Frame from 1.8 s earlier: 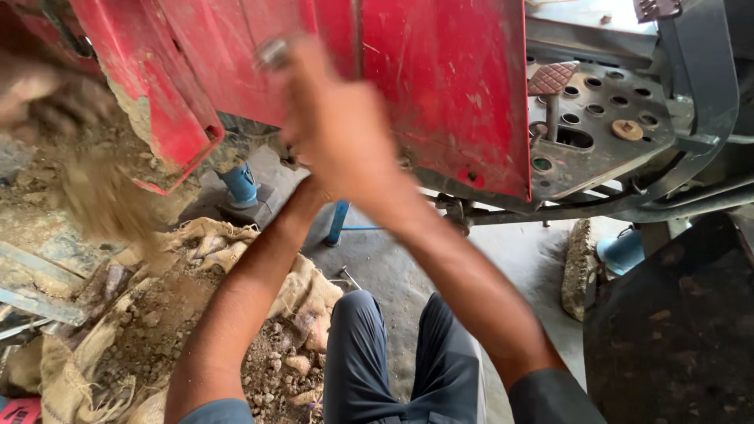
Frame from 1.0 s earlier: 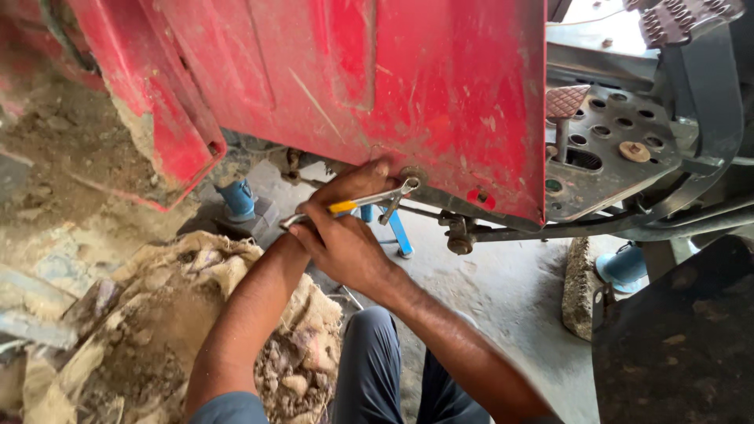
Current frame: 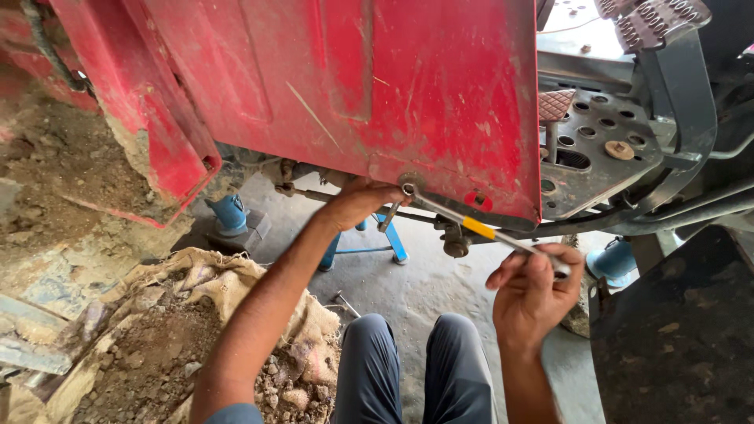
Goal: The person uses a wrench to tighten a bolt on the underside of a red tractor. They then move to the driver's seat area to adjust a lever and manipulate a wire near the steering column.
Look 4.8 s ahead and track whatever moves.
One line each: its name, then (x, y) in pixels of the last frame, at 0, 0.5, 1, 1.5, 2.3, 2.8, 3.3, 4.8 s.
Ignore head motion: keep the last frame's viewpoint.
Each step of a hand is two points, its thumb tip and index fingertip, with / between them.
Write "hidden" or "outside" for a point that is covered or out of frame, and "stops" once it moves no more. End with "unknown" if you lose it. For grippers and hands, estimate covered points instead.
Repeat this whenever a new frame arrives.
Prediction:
ring wrench with yellow band: (483, 230) (490, 205) (460, 165) (351, 192) (410, 214) (403, 207) (369, 216) (405, 186)
plain steel wrench: (390, 214) hidden hidden hidden (385, 207) (385, 198) hidden (388, 198)
bolt with washer: (409, 184) (407, 187) (406, 179) (405, 172) (406, 178) (402, 169) stops
left hand: (399, 193)/(406, 193) (405, 194)/(408, 192) (407, 186)/(414, 178) (392, 179)/(409, 177) (380, 157)/(403, 154) (379, 155)/(402, 152) (378, 155)/(400, 162) (375, 151)/(400, 150)
right hand: (542, 258)/(545, 247) (556, 214)/(555, 207) (444, 174)/(476, 139) (318, 201)/(332, 199) (416, 253)/(390, 232) (399, 215)/(410, 194) (388, 193)/(380, 185) (401, 190)/(401, 189)

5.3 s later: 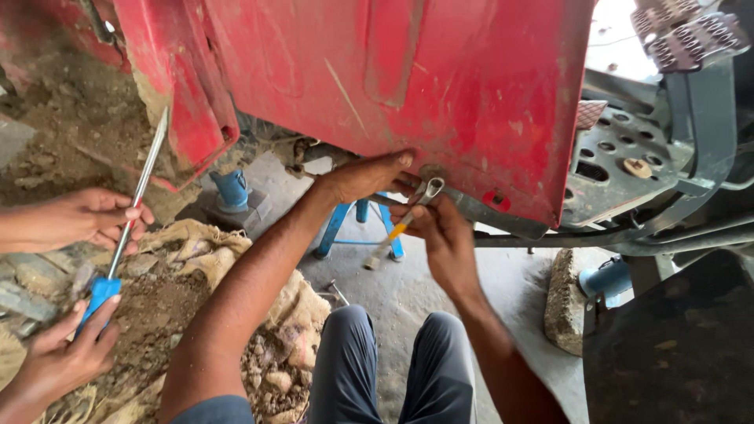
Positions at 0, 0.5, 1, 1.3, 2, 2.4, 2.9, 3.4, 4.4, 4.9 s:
ring wrench with yellow band: (401, 227) (380, 214) (437, 216) (391, 229) (437, 221) (380, 219) (436, 219) (396, 225) (433, 214) (377, 220)
plain steel wrench: (416, 197) (415, 205) (414, 214) (414, 214) (415, 214) (414, 215) (412, 216) (413, 216) (413, 215) hidden
left hand: (407, 158)/(424, 167) (410, 158)/(433, 180) (411, 164)/(434, 166) (410, 165)/(429, 184) (409, 169)/(430, 169) (403, 171)/(426, 183) (408, 169)/(428, 176) (402, 169)/(427, 183) (405, 169)/(425, 172) (401, 169)/(422, 188)
right hand: (420, 206)/(411, 200) (407, 200)/(399, 190) (439, 226)/(436, 220) (413, 212)/(402, 204) (437, 227)/(432, 228) (406, 210)/(395, 197) (437, 230)/(437, 221) (406, 208)/(397, 197) (434, 224)/(435, 227) (402, 209)/(390, 197)

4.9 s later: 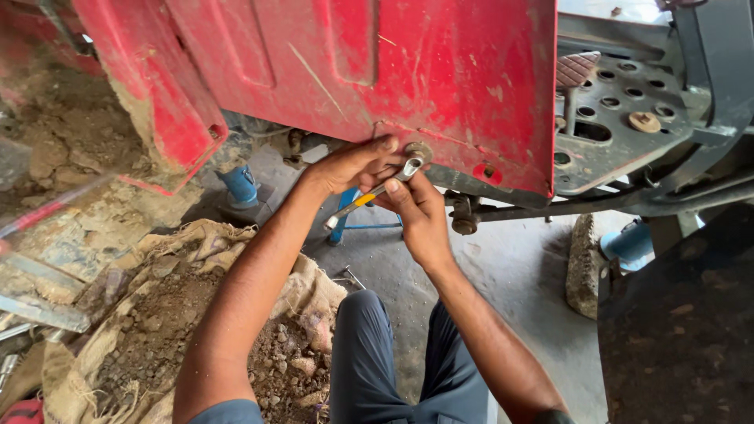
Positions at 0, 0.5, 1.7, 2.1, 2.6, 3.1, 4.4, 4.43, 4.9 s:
ring wrench with yellow band: (369, 197) (413, 219) (421, 178) (392, 211) (423, 179) (367, 199) (358, 187) stops
left hand: (390, 140)/(417, 157) (389, 141)/(418, 150) (390, 145)/(419, 156) (387, 145)/(417, 159) (389, 143)/(420, 157) (391, 142)/(417, 161) (382, 146)/(409, 162) (383, 146)/(410, 162) (384, 153)/(393, 167)
right hand: (392, 182)/(381, 171) (412, 195)/(405, 192) (412, 187)/(414, 188) (403, 187)/(392, 185) (427, 194)/(435, 196) (398, 181)/(384, 173) (389, 178)/(378, 169) stops

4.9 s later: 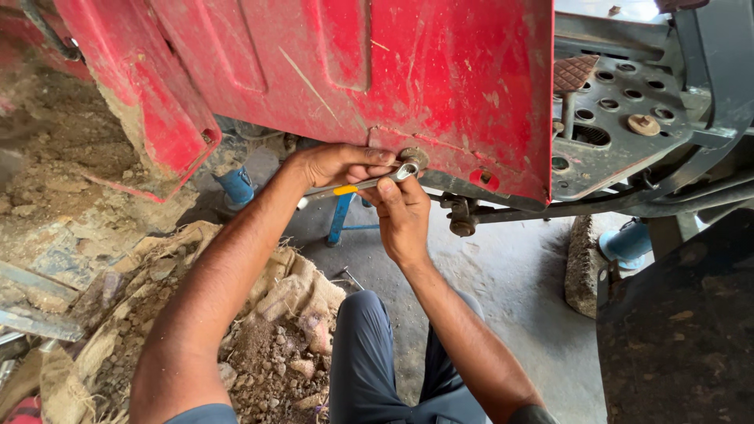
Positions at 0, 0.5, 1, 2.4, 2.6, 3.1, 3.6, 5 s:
ring wrench with yellow band: (351, 188) (424, 181) (423, 179) (404, 217) (367, 207) (367, 204) (402, 221) (414, 176)
plain steel wrench: hidden (411, 194) hidden (385, 180) stops
left hand: (381, 155)/(390, 169) (393, 153)/(413, 160) (401, 157)/(409, 141) (384, 154)/(409, 173) (386, 149)/(397, 165) (388, 151)/(396, 165) (382, 154)/(400, 172) (389, 161)/(403, 168)
right hand: (388, 182)/(374, 171) (428, 194)/(434, 188) (422, 192)/(428, 192) (402, 199)/(399, 198) (390, 185)/(382, 176) (392, 179)/(387, 175) (404, 194)/(395, 190) (417, 192)/(420, 189)

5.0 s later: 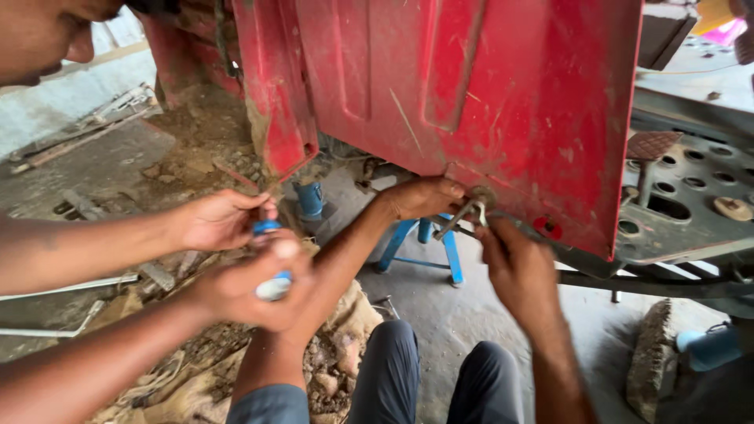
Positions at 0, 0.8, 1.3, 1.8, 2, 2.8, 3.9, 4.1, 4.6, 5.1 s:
ring wrench with yellow band: (483, 219) (485, 224) (434, 236) (456, 257) (433, 232) (439, 239) (439, 234) (472, 230) (446, 247) (493, 229)
right hand: (483, 233)/(486, 232) (486, 237)/(492, 243) (454, 220)/(450, 215) (467, 234)/(456, 232) (458, 225)/(444, 219) (461, 227)/(449, 221) (457, 222)/(448, 215) (466, 232)/(465, 228) (461, 229)/(454, 222) (492, 243)/(508, 245)

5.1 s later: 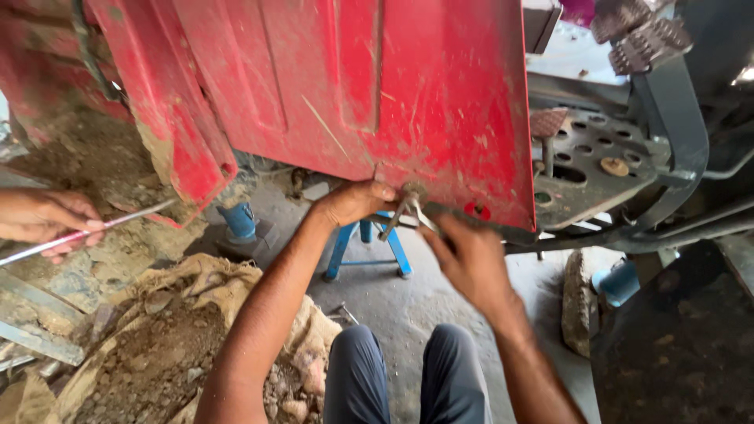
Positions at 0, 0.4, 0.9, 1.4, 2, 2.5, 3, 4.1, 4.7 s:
ring wrench with yellow band: (424, 219) (440, 260) (435, 240) (436, 235) (437, 234) (431, 246) (394, 311) (387, 340) (387, 340)
plain steel wrench: (395, 219) (395, 216) hidden hidden hidden hidden hidden (397, 372) (397, 372)
left hand: (391, 192)/(415, 198) (394, 189)/(417, 189) (395, 211)/(388, 209) (420, 193)/(402, 195) (416, 197)/(399, 198) (401, 202)/(400, 191) (423, 204)/(400, 204) (419, 198)/(397, 203) (413, 191)/(396, 201)
right hand: (426, 233)/(440, 232) (438, 214)/(427, 216) (426, 198)/(423, 209) (429, 197)/(428, 199) (432, 194)/(431, 195) (424, 200)/(425, 204) (381, 279)/(378, 276) (435, 177)/(415, 182) (430, 185)/(412, 180)

